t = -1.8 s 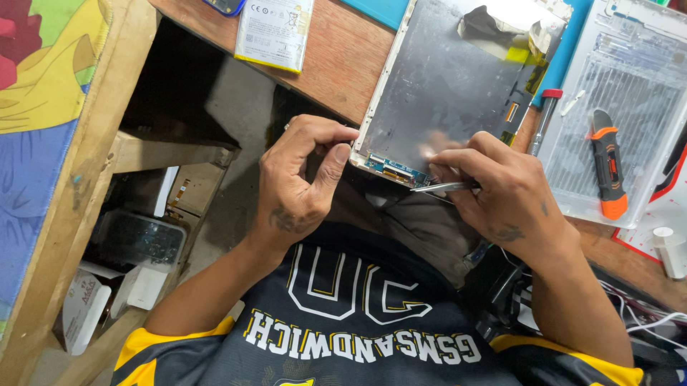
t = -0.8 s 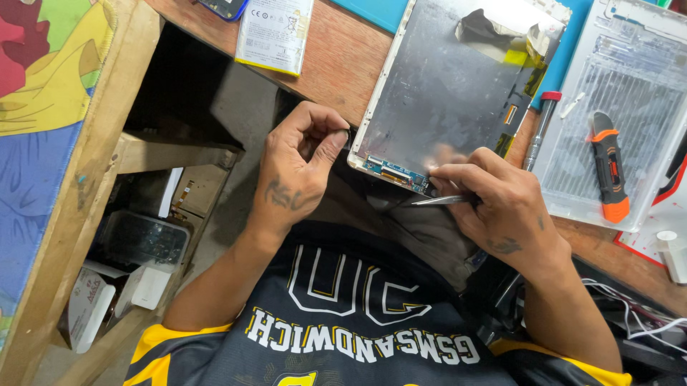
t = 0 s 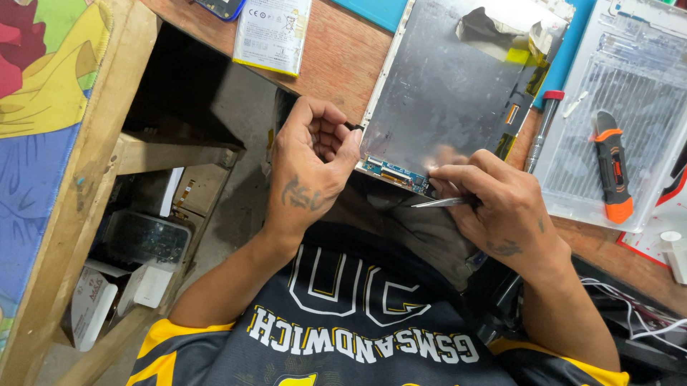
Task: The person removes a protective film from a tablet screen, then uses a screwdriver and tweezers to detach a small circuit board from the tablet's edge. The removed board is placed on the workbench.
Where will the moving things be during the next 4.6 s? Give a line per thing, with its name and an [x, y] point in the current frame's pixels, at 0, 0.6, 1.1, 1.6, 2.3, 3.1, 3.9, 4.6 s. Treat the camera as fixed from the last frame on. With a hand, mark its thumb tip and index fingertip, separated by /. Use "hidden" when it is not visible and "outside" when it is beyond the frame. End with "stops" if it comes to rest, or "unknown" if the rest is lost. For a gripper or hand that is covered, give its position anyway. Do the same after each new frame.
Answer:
metal tweezers: [442, 202] [465, 183] [474, 178] [481, 164] [488, 121] [347, 41] [343, 61] [343, 61]
left hand: [361, 133]/[344, 123] [375, 147]/[364, 133] [382, 176]/[386, 158] [380, 178]/[388, 151] [369, 172]/[367, 154] [362, 166]/[359, 149] [362, 161]/[359, 149] [371, 172]/[367, 153]
right hand: [446, 194]/[438, 170] [462, 188]/[462, 156] [463, 185]/[471, 159] [476, 180]/[489, 155] [489, 147]/[503, 141] [348, 69]/[352, 43] [406, 74]/[416, 34] [520, 134]/[554, 131]

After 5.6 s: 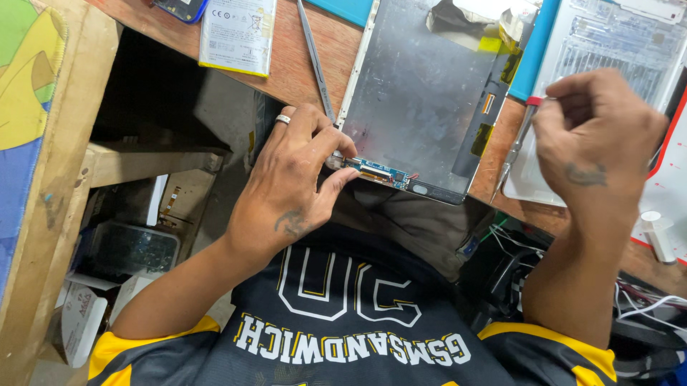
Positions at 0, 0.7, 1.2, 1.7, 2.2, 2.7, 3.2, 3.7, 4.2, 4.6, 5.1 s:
red-capped precision screwdriver: [517, 145] [508, 143] [544, 143] [487, 196] [428, 214] [408, 225] [379, 219] [397, 222] [408, 218] [405, 217] [429, 225]
right hand: [553, 100]/[554, 97] [498, 133]/[515, 88] [547, 114]/[569, 78] [537, 157]/[545, 155] [473, 174]/[474, 180] [448, 163]/[450, 162] [434, 186]/[448, 174] [445, 199]/[455, 185] [441, 202]/[458, 194] [437, 205]/[458, 207] [448, 208]/[464, 196]

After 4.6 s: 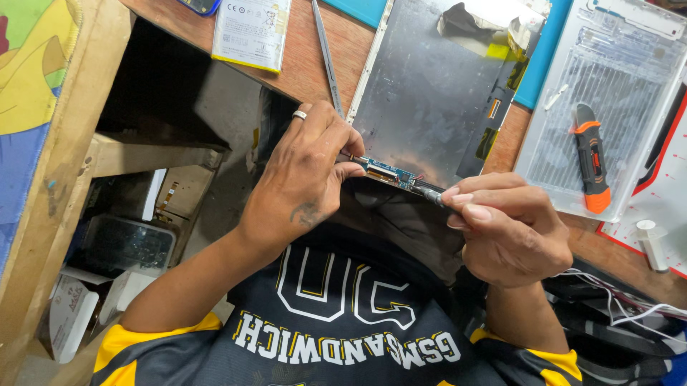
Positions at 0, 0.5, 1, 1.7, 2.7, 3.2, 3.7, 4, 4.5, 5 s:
red-capped precision screwdriver: [438, 197] [458, 205] [450, 199] [473, 190] [565, 181] [547, 196] [500, 162] [514, 128] [514, 115] [514, 115]
left hand: [356, 166]/[355, 151] [358, 167]/[358, 149] [382, 181]/[384, 157] [397, 192]/[399, 176] [349, 63]/[339, 69] unknown
right hand: [446, 202]/[468, 203] [457, 205]/[474, 192] [434, 221]/[466, 195] [466, 191]/[521, 175] [562, 184]/[645, 177] [546, 196]/[606, 190] [505, 156]/[536, 120] [506, 128]/[532, 96] [507, 123]/[523, 93] [505, 123]/[524, 93]

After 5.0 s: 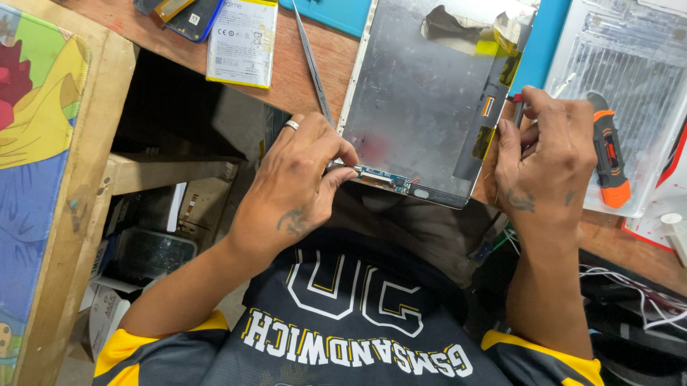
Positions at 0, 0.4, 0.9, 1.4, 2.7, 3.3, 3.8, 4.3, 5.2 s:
red-capped precision screwdriver: [516, 120] [517, 121] [507, 140] stops
left hand: [349, 170]/[350, 160] [352, 164]/[349, 158] [349, 166]/[348, 158] [350, 164]/[349, 155] [356, 172]/[350, 161] [361, 173]/[351, 159] [365, 182]/[351, 162] [369, 189]/[349, 163] [360, 181]/[349, 163]
right hand: [508, 128]/[525, 98] [507, 126]/[524, 95] [421, 192]/[440, 171] [398, 196]/[410, 171] [406, 205]/[418, 169] [413, 202]/[434, 163] [410, 199]/[427, 162] [404, 196]/[417, 176] [403, 197]/[417, 175]

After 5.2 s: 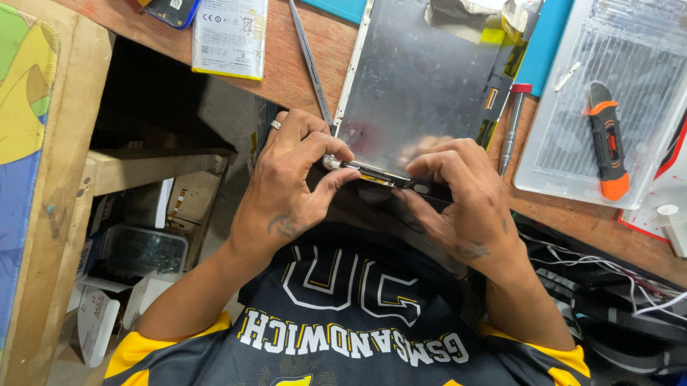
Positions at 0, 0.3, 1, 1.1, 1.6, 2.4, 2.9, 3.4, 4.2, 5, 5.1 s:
small blue circuit board: [377, 173] [378, 166] [381, 160] [377, 157] [378, 168] [373, 170] [377, 170] [386, 154] [386, 190] [382, 191] [380, 187]
left hand: [356, 175]/[344, 156] [356, 163]/[346, 150] [362, 148]/[352, 137] [362, 147]/[354, 136] [347, 164]/[346, 149] [350, 169]/[353, 148] [354, 170]/[353, 151] [358, 145]/[358, 137] [370, 214]/[362, 189] [362, 210]/[351, 193] [360, 201]/[350, 189]
right hand: [401, 191]/[415, 168] [405, 181]/[414, 169] [407, 177]/[418, 162] [404, 181]/[408, 165] [399, 185]/[407, 162] [398, 187]/[380, 147] [400, 186]/[383, 146] [410, 173]/[416, 134] [404, 191]/[422, 191] [408, 191]/[432, 164] [408, 190]/[432, 163]

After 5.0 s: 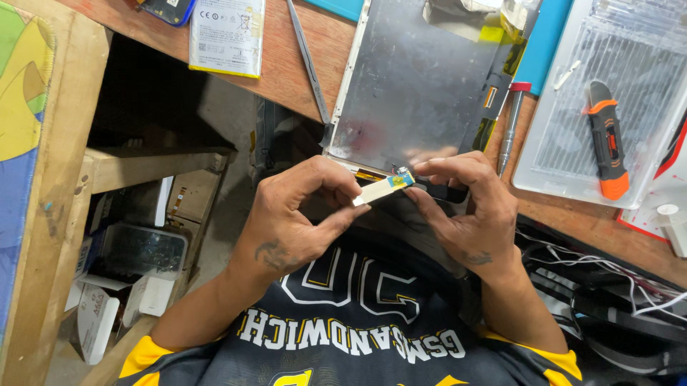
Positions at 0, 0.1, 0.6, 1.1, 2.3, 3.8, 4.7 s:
red-capped precision screwdriver: [510, 130] [510, 130] [510, 130] [510, 130] [570, 125] [544, 218] [520, 216]
small blue circuit board: [383, 188] [381, 183] [392, 137] [389, 133] [393, 126] stops
left hand: [363, 207]/[352, 189] [361, 197]/[351, 185] [390, 115]/[381, 93] [382, 106]/[383, 82] [417, 200]/[425, 164] [414, 200]/[422, 180] [413, 200]/[422, 181]
right hand: [409, 187]/[434, 160] [409, 187]/[434, 159] [408, 188]/[437, 154] [413, 192]/[432, 169] [556, 131]/[577, 105] [492, 206]/[569, 208] [497, 223]/[541, 228]

